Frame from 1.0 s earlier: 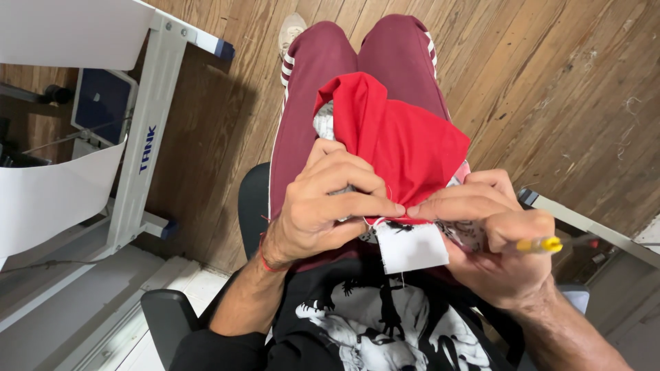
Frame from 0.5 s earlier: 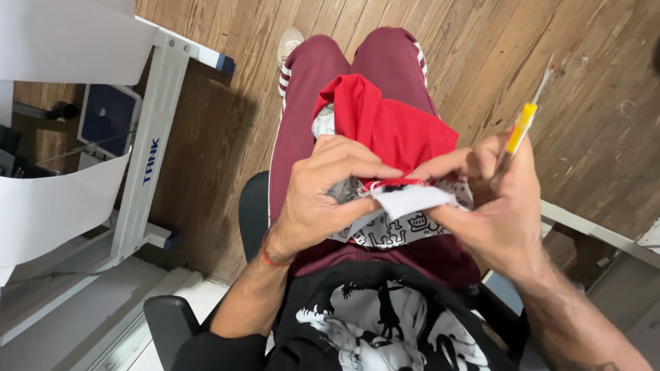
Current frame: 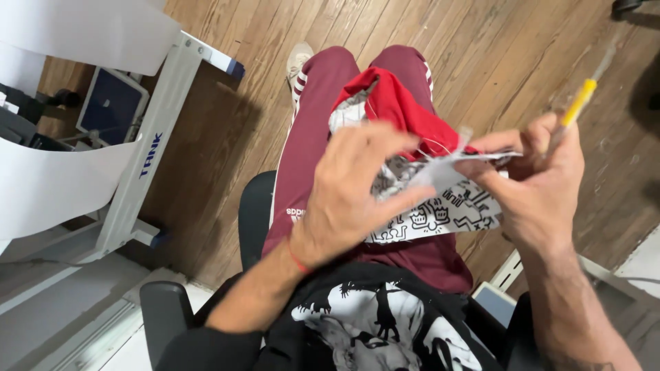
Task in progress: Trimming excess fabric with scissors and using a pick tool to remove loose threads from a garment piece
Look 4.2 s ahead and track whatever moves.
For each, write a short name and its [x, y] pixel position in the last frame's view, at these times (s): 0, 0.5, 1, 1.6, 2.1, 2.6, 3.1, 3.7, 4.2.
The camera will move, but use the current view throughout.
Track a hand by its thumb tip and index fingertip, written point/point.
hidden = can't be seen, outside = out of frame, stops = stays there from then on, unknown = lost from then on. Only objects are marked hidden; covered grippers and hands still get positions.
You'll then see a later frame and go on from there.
red and black-and-white printed garment piece: [418, 165] [404, 163] [399, 162] [406, 161] [415, 167] [419, 169] [419, 167] [411, 174] [414, 165]
yellow-handled seam ripper: [580, 102] [585, 125] [581, 126] [576, 126] [578, 118] [574, 108] [572, 110] [610, 177] [597, 232]
left hand: [440, 190]/[413, 146] [421, 194]/[418, 177] [426, 191]/[432, 189] [429, 181]/[424, 171] [440, 175]/[438, 145] [447, 178]/[449, 149] [453, 181]/[455, 156] [446, 188]/[453, 177] [439, 183]/[448, 177]
right hand: [466, 162]/[529, 151] [463, 172]/[533, 167] [466, 173]/[532, 169] [457, 176]/[531, 169] [460, 177]/[531, 160] [468, 182]/[534, 155] [471, 175]/[537, 155] [470, 192]/[540, 196] [472, 204]/[540, 213]

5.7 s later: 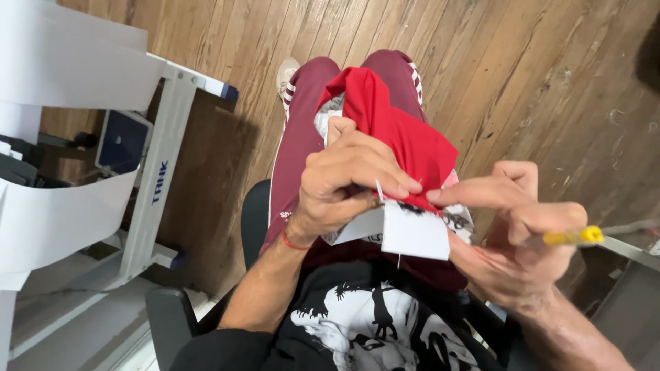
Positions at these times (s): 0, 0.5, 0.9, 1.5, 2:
red and black-and-white printed garment piece: [400, 167] [297, 211] [341, 230] [506, 153] [466, 223]
yellow-handled seam ripper: [577, 237] [552, 239] [528, 169] outside outside
left hand: [391, 193]/[404, 193] [303, 269]/[342, 255] [354, 213]/[354, 206] [515, 214]/[514, 213] [494, 177]/[480, 167]
right hand: [426, 222]/[503, 239] [380, 255]/[479, 266] [380, 234]/[470, 220] [659, 137]/[652, 168] outside

